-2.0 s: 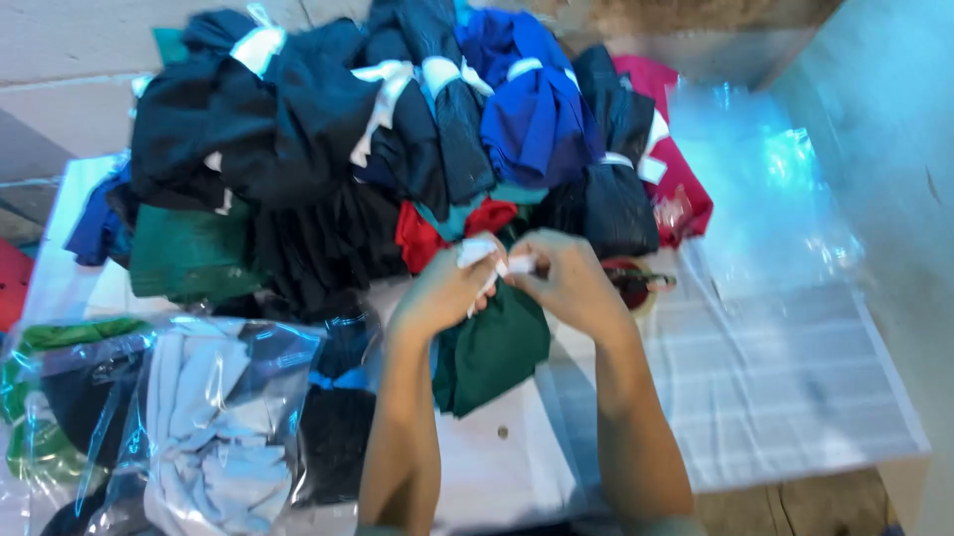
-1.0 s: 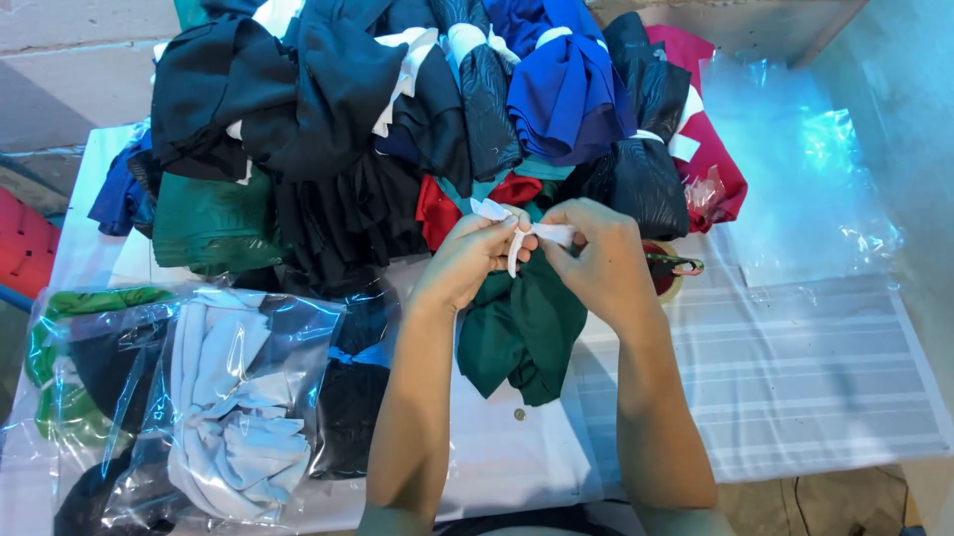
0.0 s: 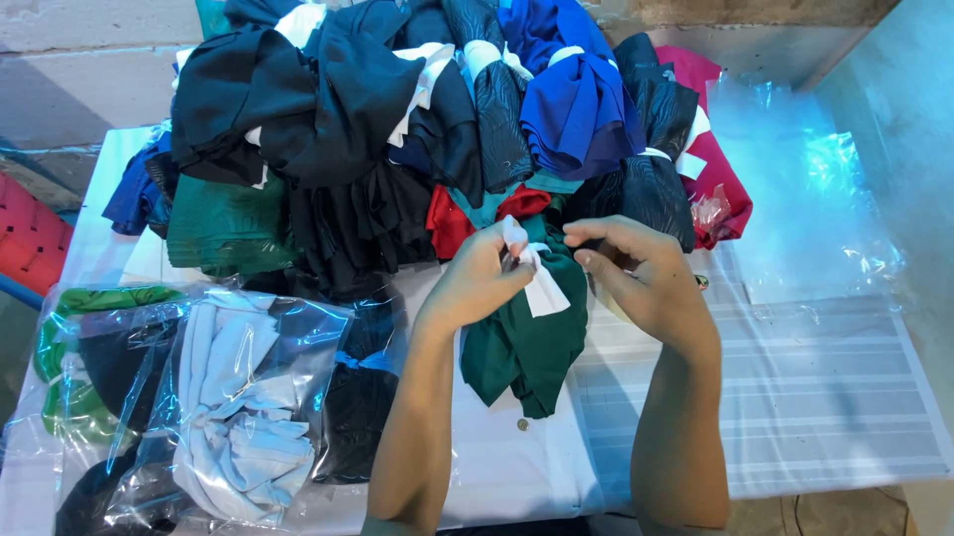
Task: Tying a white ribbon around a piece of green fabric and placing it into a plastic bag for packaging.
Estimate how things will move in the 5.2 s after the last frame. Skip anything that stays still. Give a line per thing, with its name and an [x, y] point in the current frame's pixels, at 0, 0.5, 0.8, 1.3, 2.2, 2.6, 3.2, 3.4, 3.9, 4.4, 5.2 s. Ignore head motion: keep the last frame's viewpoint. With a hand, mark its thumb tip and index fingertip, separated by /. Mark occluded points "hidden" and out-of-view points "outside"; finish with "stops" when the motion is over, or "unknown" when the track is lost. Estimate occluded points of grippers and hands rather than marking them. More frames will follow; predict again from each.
dark green fabric bundle: [523, 323] [526, 324] [526, 330] [536, 330] [528, 329] [527, 323] [524, 321] [521, 319] [505, 321] [501, 318] [502, 326]
white ribbon: [532, 265] [537, 262] [527, 264] [542, 238] [531, 230] [522, 237] [523, 260] [535, 254] [520, 247] [513, 263] [537, 281]
left hand: [526, 271]/[518, 262] [531, 258]/[533, 257] [522, 254]/[536, 254] [535, 248]/[548, 250] [515, 242]/[531, 247] [513, 246]/[520, 237] [476, 274]/[480, 292] [498, 257]/[495, 281] [465, 204]/[475, 230] [463, 207]/[452, 238] [500, 241]/[506, 297]
right hand: [580, 252]/[560, 229] [542, 263]/[534, 238] [532, 254]/[529, 236] [541, 228]/[535, 223] [538, 232]/[521, 208] [532, 243]/[530, 213] [565, 237]/[571, 222] [579, 218]/[572, 216] [577, 210]/[569, 214] [546, 242]/[533, 256] [585, 221]/[576, 214]

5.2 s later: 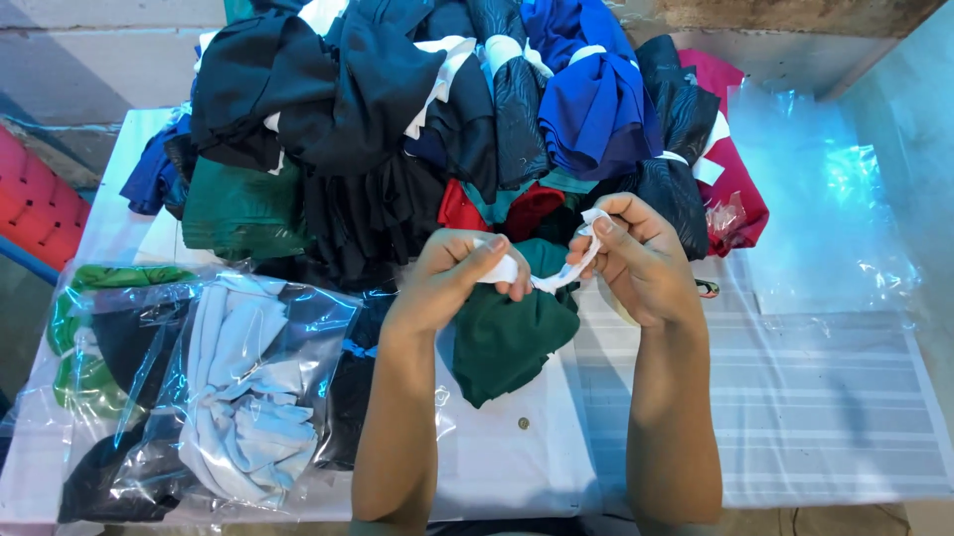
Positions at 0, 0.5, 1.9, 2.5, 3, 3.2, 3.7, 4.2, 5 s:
white ribbon: [549, 278] [554, 249] [533, 215] [515, 250] [535, 255] [538, 259] [561, 261] [575, 249] [516, 243]
left hand: [514, 236]/[517, 293] [557, 273]/[561, 251] [529, 211]/[527, 246] [523, 254]/[520, 219] [522, 251]/[493, 219] [534, 254]/[518, 253] [549, 240]/[551, 246] [563, 255]/[568, 250] [520, 225]/[535, 231]
right hand: [599, 221]/[590, 214] [561, 248]/[567, 227] [540, 258]/[527, 229] [536, 245]/[527, 248] [536, 247]/[531, 246] [541, 250]/[534, 247] [558, 246]/[553, 247] [569, 235]/[562, 238] [558, 231]/[546, 225]

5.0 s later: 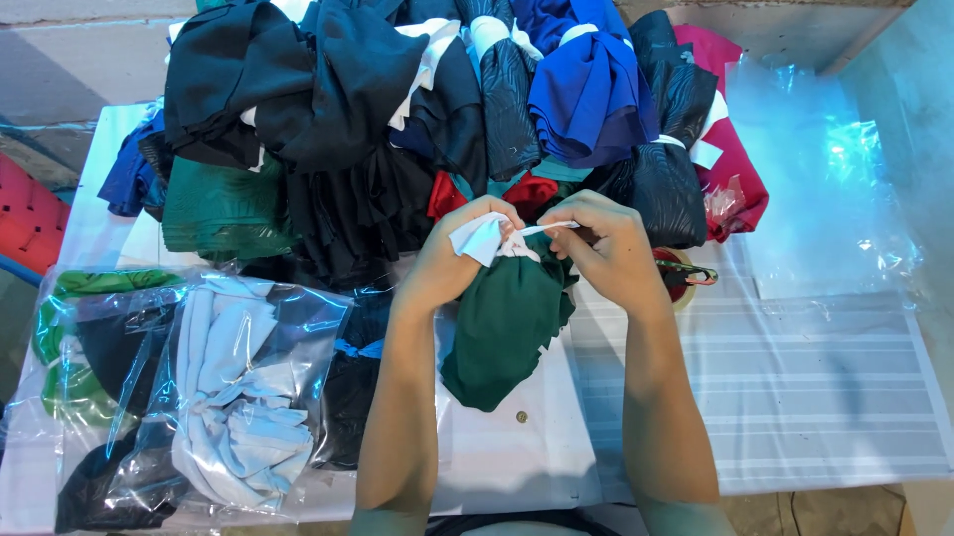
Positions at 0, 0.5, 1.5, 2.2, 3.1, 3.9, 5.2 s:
dark green fabric bundle: [505, 319] [500, 320] [496, 316] [495, 317] [507, 318] [517, 318] [517, 301]
white ribbon: [507, 240] [505, 239] [487, 223] [493, 234] [515, 229] [518, 228] [534, 218]
left hand: [510, 221]/[525, 227] [496, 222]/[515, 226] [491, 206]/[508, 210] [474, 211]/[494, 216] [500, 216]/[520, 206] [517, 219]/[526, 209] [528, 220]/[526, 209]
right hand: [550, 225]/[538, 220] [530, 232]/[518, 234] [521, 223]/[508, 226] [516, 241]/[513, 249] [539, 220]/[534, 239] [526, 246]/[528, 243] [541, 225]/[529, 236]

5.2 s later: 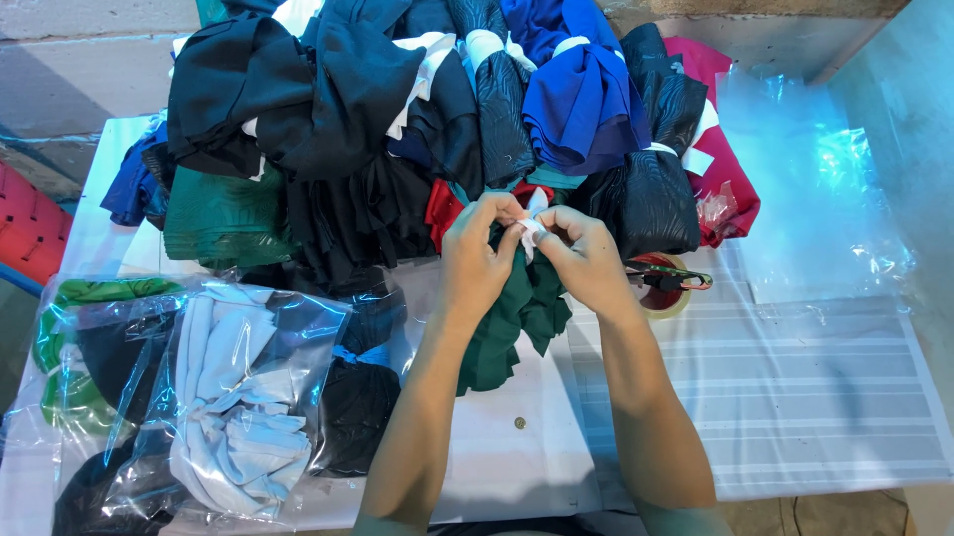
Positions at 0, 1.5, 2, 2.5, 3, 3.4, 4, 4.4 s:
dark green fabric bundle: [514, 307] [506, 307] [502, 309] [499, 304] [481, 304] stops
white ribbon: [531, 225] [530, 238] [520, 236] [516, 231] [484, 242] stops
left hand: [525, 226]/[522, 216] [521, 235]/[511, 238] [521, 248]/[516, 227] [511, 237]/[510, 222] [463, 235]/[455, 243] [481, 263]/[469, 248] [479, 264]/[472, 254] [494, 267]/[474, 245]
right hand: [537, 231]/[525, 242] [534, 232]/[526, 230] [520, 225]/[514, 224] [520, 227]/[507, 222] [509, 246]/[498, 247] [507, 257]/[496, 249] [506, 232]/[497, 233] [496, 235]/[502, 234]

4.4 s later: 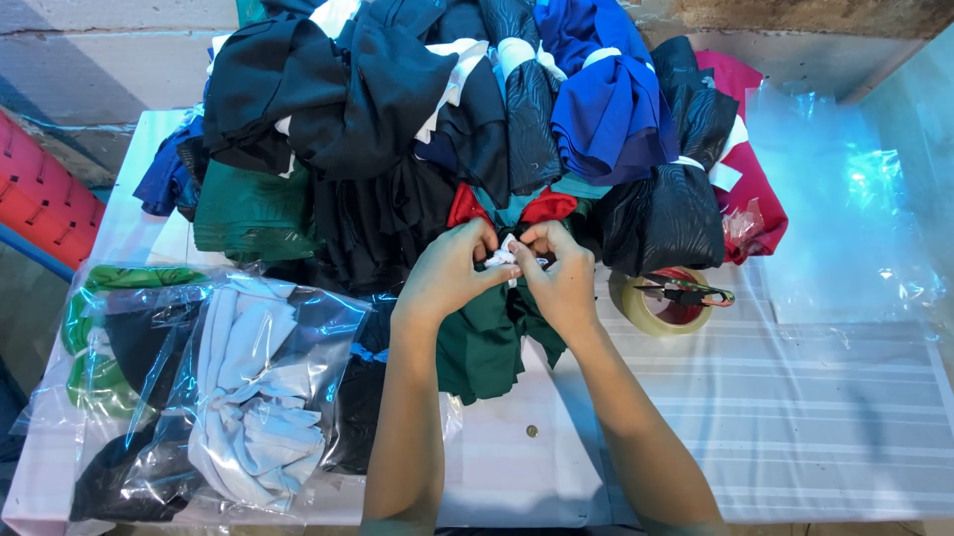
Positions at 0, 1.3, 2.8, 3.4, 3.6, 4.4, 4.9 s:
white ribbon: [504, 258] [511, 271] [516, 275] [514, 274] [511, 279] [521, 285] [523, 286]
left hand: [514, 275]/[494, 252] [524, 270]/[520, 263] [503, 260]/[498, 272] [508, 258]/[489, 283] [503, 256]/[485, 282] [527, 296]/[518, 269] [526, 287]/[518, 275]
right hand: [517, 244]/[523, 243] [522, 289]/[523, 287] [537, 287]/[521, 288] [536, 280]/[518, 281] [536, 287]/[516, 287] [534, 275]/[523, 272] [531, 265]/[525, 274]

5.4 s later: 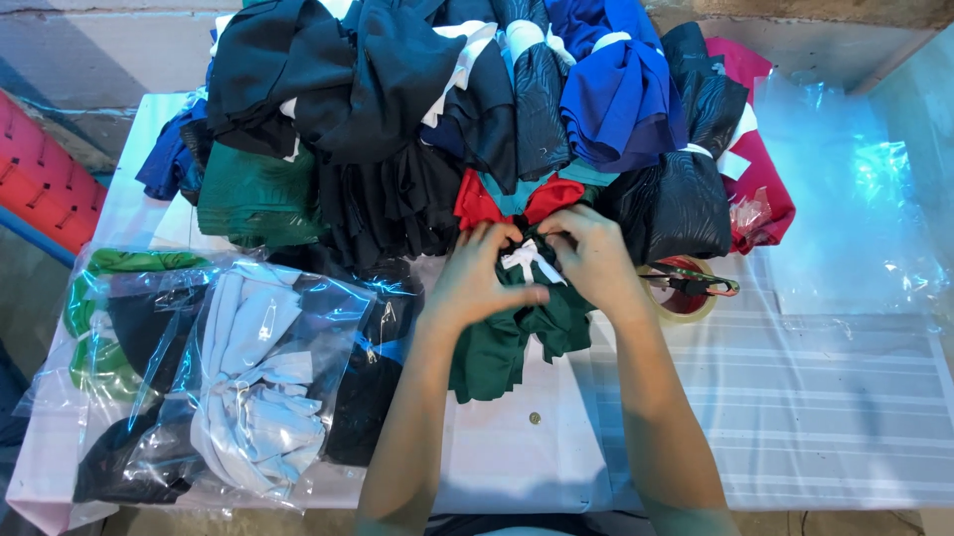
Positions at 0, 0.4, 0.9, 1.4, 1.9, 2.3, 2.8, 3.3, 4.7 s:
dark green fabric bundle: [516, 310] [523, 284] [541, 259] [546, 246] [633, 238] [588, 248] [539, 341] [543, 271] [506, 315]
white ribbon: [528, 258] [511, 214] [510, 221] [579, 234] [750, 178] [694, 181] [629, 185] [567, 189] [534, 224]
left hand: [548, 297]/[519, 241] [519, 246]/[519, 243] [511, 271]/[518, 223] [562, 243]/[544, 170] [609, 306]/[616, 198] [541, 310]/[556, 209] [536, 322]/[540, 247] [556, 255]/[564, 189] [565, 277]/[562, 281]
right hand: [551, 234]/[541, 231] [585, 228]/[584, 197] [624, 257]/[628, 167] [542, 268]/[578, 174] [642, 218]/[643, 154] [813, 197]/[724, 134] [561, 307]/[577, 257] [552, 276]/[566, 226] [500, 379]/[488, 375]

